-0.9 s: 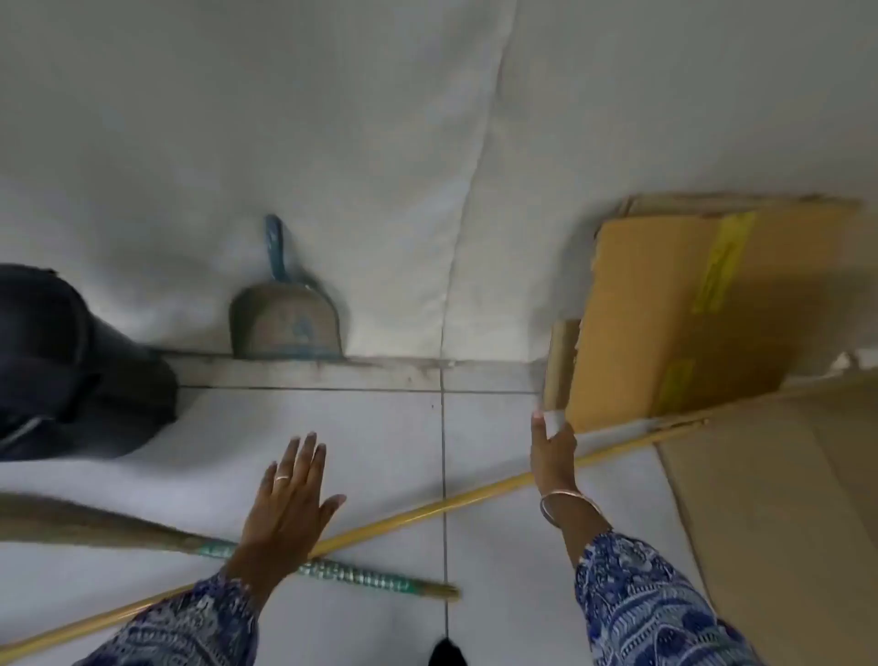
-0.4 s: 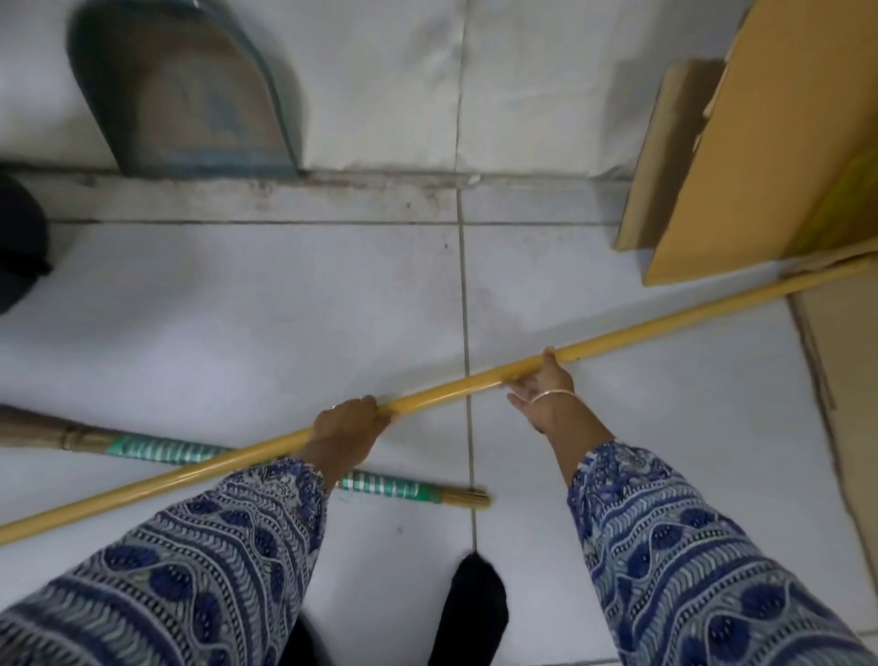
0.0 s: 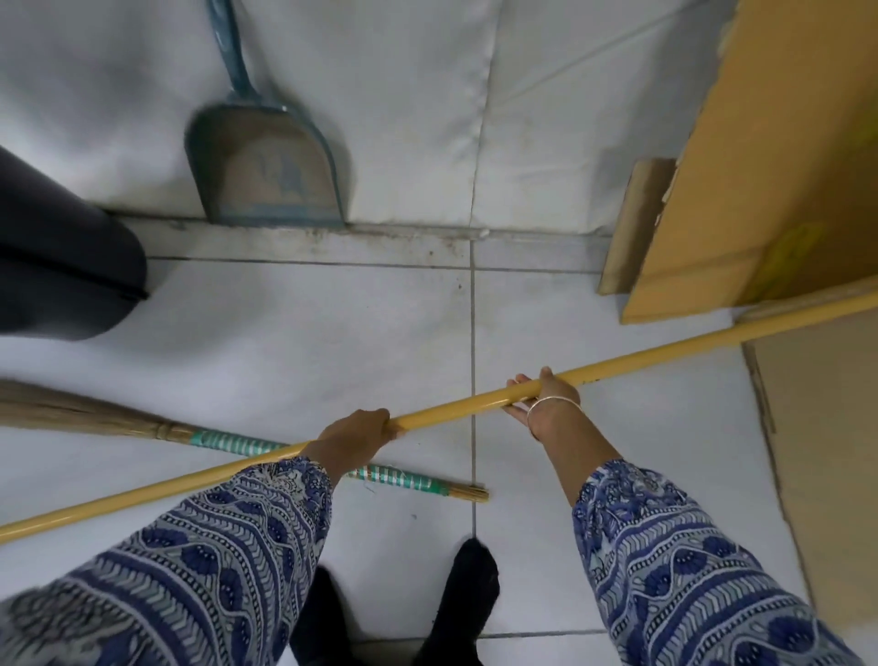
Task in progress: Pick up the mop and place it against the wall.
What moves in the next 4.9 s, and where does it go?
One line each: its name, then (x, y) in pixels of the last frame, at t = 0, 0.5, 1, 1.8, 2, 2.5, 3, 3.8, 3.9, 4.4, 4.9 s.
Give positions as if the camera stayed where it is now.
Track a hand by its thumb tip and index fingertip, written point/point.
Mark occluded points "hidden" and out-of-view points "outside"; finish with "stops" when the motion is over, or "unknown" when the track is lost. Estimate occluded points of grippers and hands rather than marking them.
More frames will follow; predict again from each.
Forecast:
blue flat mop with long yellow handle: (405, 423) (392, 464) hidden hidden hidden hidden hidden hidden hidden hidden hidden
left hand: (400, 425)/(380, 438) (387, 470)/(350, 496) unknown
right hand: (534, 369)/(525, 376) (724, 327)/(689, 328) unknown

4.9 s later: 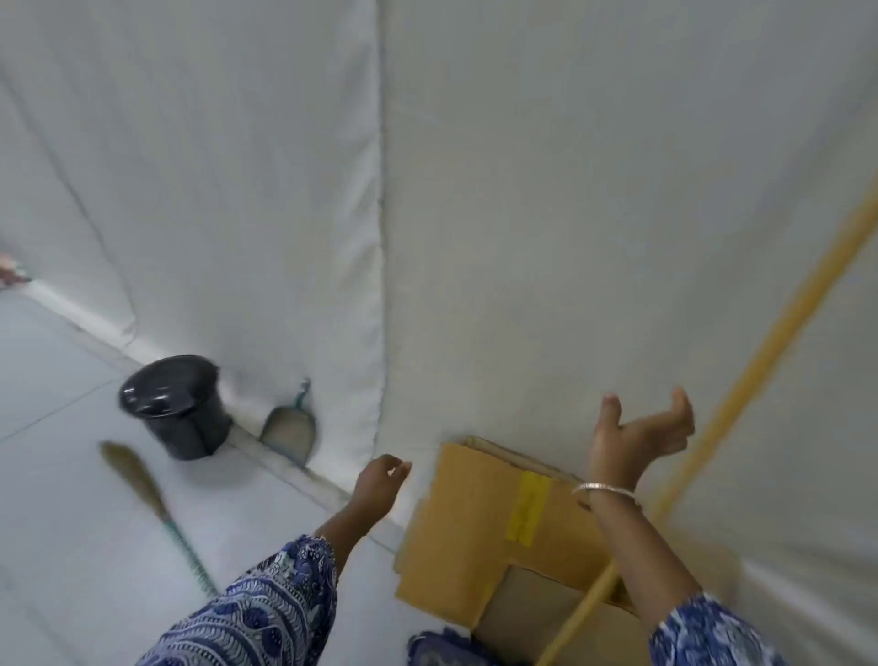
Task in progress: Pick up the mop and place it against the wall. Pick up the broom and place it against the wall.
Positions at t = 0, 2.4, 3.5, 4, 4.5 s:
grass broom with green striped handle: (166, 519) (177, 486) outside outside outside
left hand: (405, 462)/(400, 469) (176, 500)/(186, 495) outside/(461, 662) unknown
right hand: (607, 401)/(667, 395) (252, 519)/(259, 535) outside outside (835, 662)/(846, 663)

